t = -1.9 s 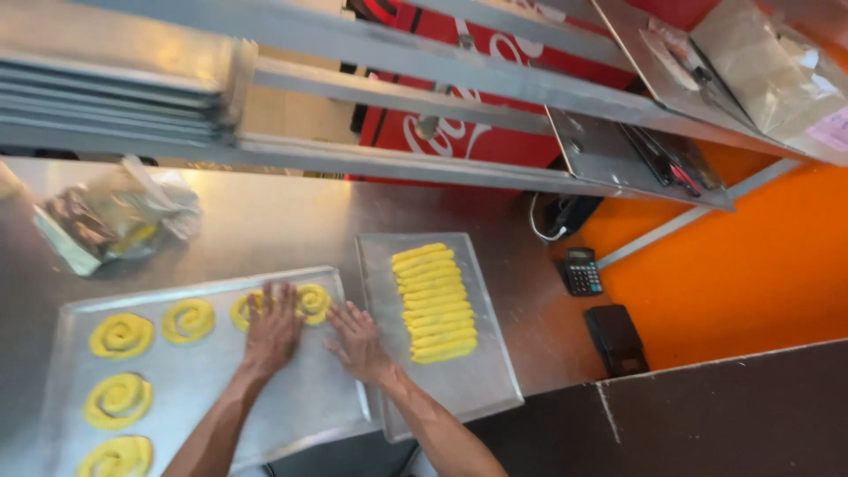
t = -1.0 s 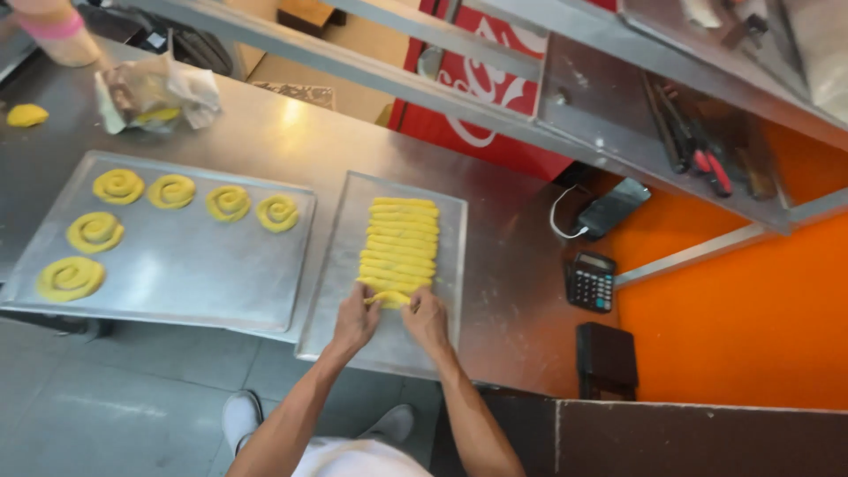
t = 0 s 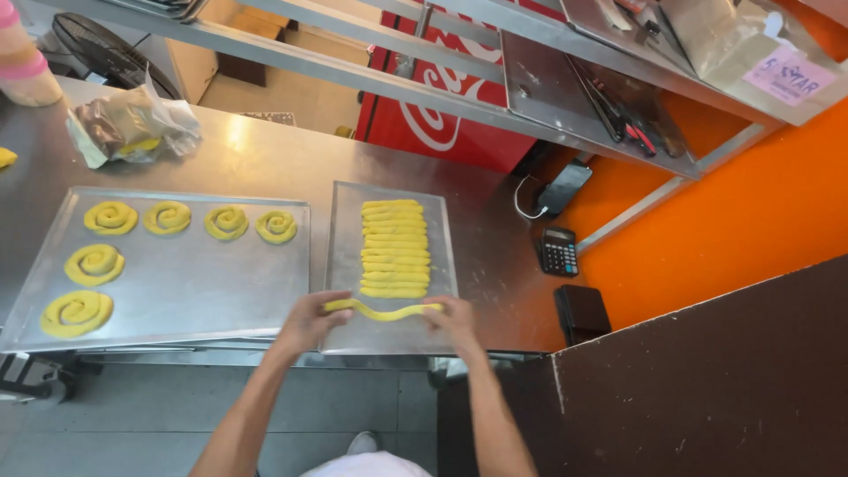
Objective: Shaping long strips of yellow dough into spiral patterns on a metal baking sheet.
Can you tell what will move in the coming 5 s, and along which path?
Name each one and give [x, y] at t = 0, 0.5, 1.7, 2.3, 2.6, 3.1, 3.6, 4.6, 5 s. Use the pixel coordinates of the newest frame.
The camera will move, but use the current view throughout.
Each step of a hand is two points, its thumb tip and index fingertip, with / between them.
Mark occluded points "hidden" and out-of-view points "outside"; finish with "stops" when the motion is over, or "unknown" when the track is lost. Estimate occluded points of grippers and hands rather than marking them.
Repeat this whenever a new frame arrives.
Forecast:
yellow dough strip: [383, 315] [408, 325] [399, 311] [395, 330] [324, 277] [239, 214] outside [158, 283] [178, 271]
left hand: [353, 314]/[353, 292] [362, 314]/[374, 304] [340, 277]/[344, 271] [269, 278]/[278, 267] [173, 234]/[167, 231] [69, 73]/[39, 7] outside [155, 279]/[156, 272] [181, 267]/[179, 248]
right hand: [422, 312]/[425, 301] [457, 313]/[453, 299] [476, 290]/[472, 290] [507, 295]/[506, 290] [461, 310]/[464, 313] [298, 314]/[287, 302] outside [138, 275]/[147, 272] [161, 273]/[188, 258]

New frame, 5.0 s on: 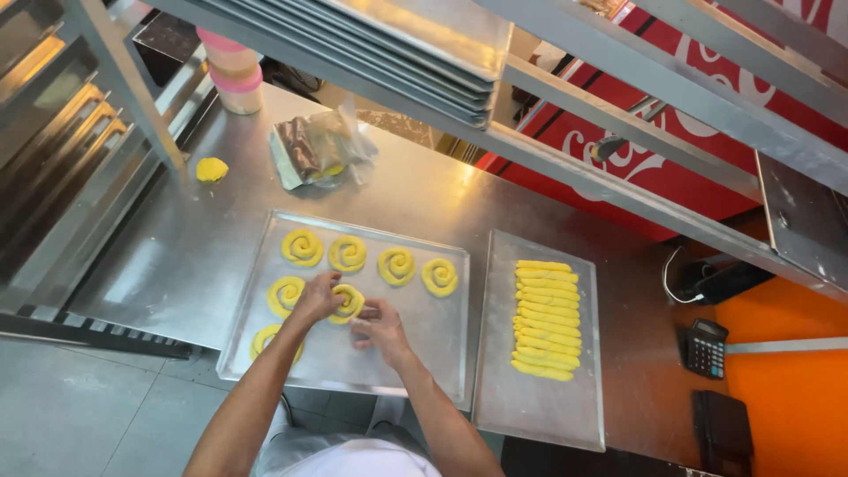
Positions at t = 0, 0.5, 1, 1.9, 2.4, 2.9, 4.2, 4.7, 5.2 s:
yellow dough strip: [542, 371] [542, 371] [542, 371] [542, 371] [548, 369] [553, 383] [646, 464] [567, 412] [549, 405]
left hand: [344, 297]/[341, 274] [330, 312]/[336, 291] [318, 308]/[335, 277] [379, 294]/[375, 265] [523, 361]/[509, 355] [530, 381]/[526, 366] [610, 455]/[615, 432] [523, 406]/[519, 388] [443, 381]/[446, 373]
right hand: [349, 320]/[364, 300] [348, 312]/[353, 284] [339, 309]/[354, 277] [385, 370]/[388, 347] [568, 376]/[572, 372] [572, 385]/[568, 374] [672, 466]/[666, 447] [608, 417]/[605, 410] [645, 446]/[639, 442]

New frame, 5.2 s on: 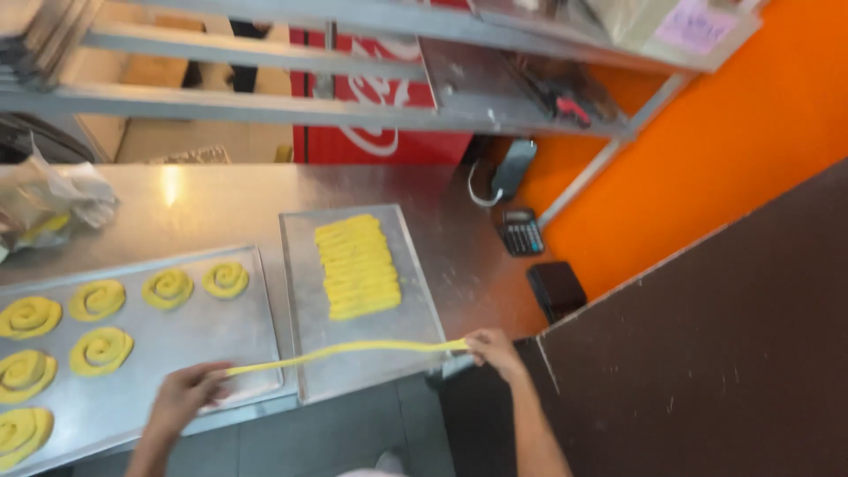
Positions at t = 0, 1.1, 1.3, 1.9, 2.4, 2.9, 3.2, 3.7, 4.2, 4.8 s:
yellow dough strip: [351, 347] [297, 351] [292, 329] outside [110, 395] [91, 423] [91, 403] [81, 400] [90, 397] [90, 397]
left hand: [223, 374]/[231, 366] [133, 309]/[123, 299] [209, 275]/[203, 240] outside [48, 375]/[124, 383] [93, 414]/[97, 407] [99, 393]/[101, 376] [72, 419]/[71, 399] [49, 414]/[68, 374] [47, 429]/[24, 389]
right hand: [467, 343]/[464, 342] [429, 323]/[430, 322] [379, 349]/[361, 326] outside [78, 432]/[93, 410] [70, 424]/[81, 414] [61, 422]/[97, 395] [61, 423]/[76, 379] [73, 417]/[90, 373] [50, 453]/[43, 405]

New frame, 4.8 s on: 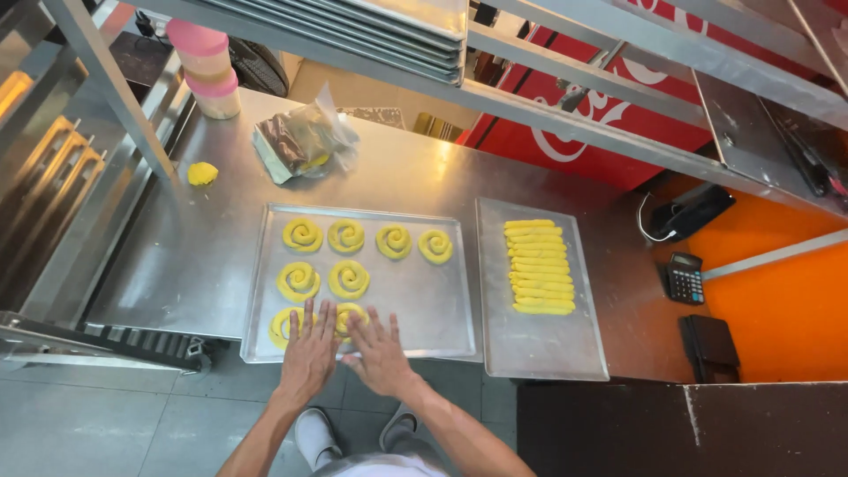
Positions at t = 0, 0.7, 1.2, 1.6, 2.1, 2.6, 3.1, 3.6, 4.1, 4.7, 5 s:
yellow dough strip: [543, 309] [543, 309] [552, 308] [549, 330] [566, 350] [614, 391] [567, 360] [564, 346] [597, 341] [553, 359] [558, 307]
left hand: [339, 339]/[334, 305] [400, 345]/[385, 322] [526, 303]/[513, 300] [518, 332]/[526, 322] [514, 335]/[517, 331] [586, 376]/[582, 360] [485, 378]/[493, 359] [456, 361]/[453, 359] [492, 325]/[488, 315] [425, 347]/[424, 345] [484, 305]/[480, 294]
right hand: [343, 358]/[347, 321] [550, 335]/[547, 328] [565, 305]/[570, 308] [566, 328]/[558, 327] [618, 361]/[611, 355] [631, 380]/[622, 368] [630, 384]/[627, 381] [660, 378]/[658, 376] [707, 350]/[698, 347] [677, 359]/[674, 359] [638, 338]/[641, 340]

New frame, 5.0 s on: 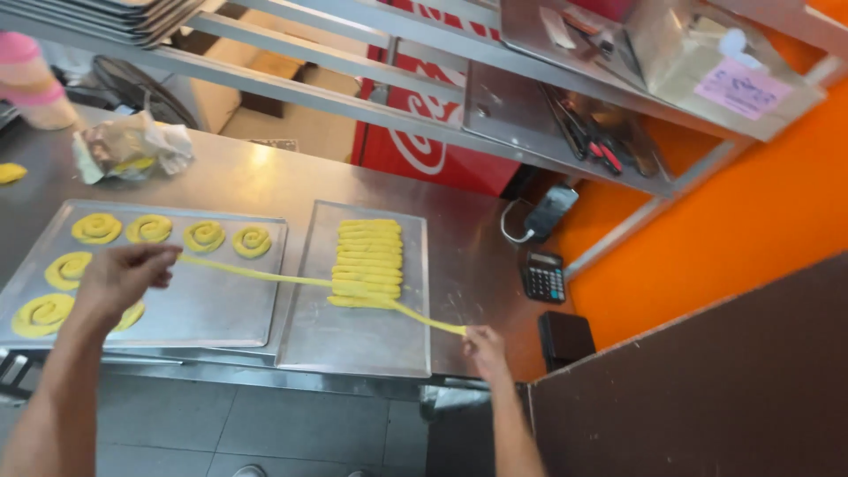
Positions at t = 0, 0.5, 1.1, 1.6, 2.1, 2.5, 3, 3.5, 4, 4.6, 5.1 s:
yellow dough strip: [325, 282] [277, 230] [48, 269] [200, 275] [199, 284] [204, 280] [199, 273] stops
left hand: [169, 257]/[176, 250] [161, 117]/[155, 73] [42, 223]/[65, 248] [185, 260]/[199, 266] [204, 280]/[205, 271] [199, 271]/[197, 249] [179, 293]/[187, 267] [175, 312]/[182, 283] [171, 285]/[190, 262] [230, 268]/[209, 241] [349, 307]/[340, 308]
right hand: [466, 331]/[470, 333] [307, 339]/[306, 309] outside/[25, 262] [187, 270]/[198, 266] [167, 276]/[197, 271] [201, 296]/[219, 283] [181, 277]/[202, 251] [191, 274]/[210, 256] [181, 285]/[198, 262] [370, 317]/[376, 311] [378, 312]/[389, 311]

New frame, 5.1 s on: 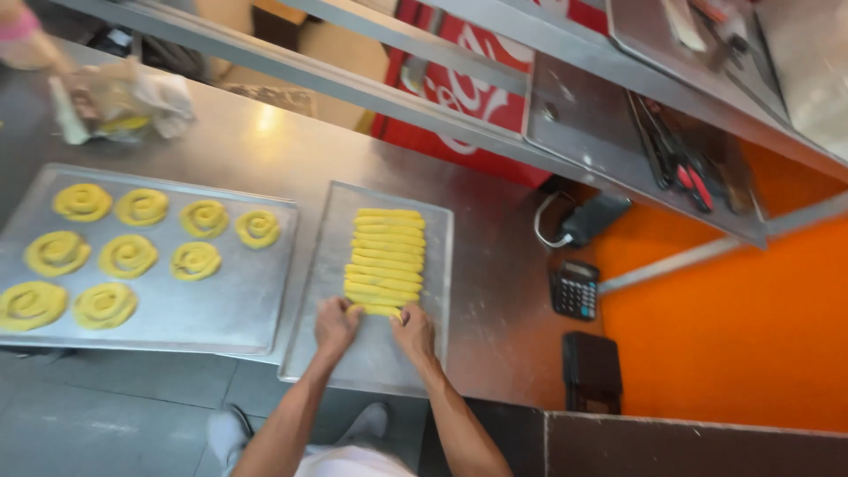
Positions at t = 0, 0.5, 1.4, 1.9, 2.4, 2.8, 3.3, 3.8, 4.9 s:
yellow dough strip: [378, 310] [335, 345] [413, 402] [372, 375] [355, 372] [344, 367] [282, 369] [128, 326] [161, 326]
left hand: [360, 309]/[350, 308] [325, 342]/[334, 330] [354, 383]/[375, 370] [294, 354]/[300, 333] [216, 339]/[221, 327] [157, 358]/[160, 355] [141, 310]/[155, 288] outside [164, 319]/[175, 312]
right hand: [391, 320]/[403, 321] [350, 346]/[357, 331] [462, 398]/[461, 385] [449, 366]/[449, 360] [487, 373]/[487, 362] [518, 383]/[516, 393] [435, 361]/[435, 356] [227, 346]/[221, 311] [155, 322]/[168, 314]

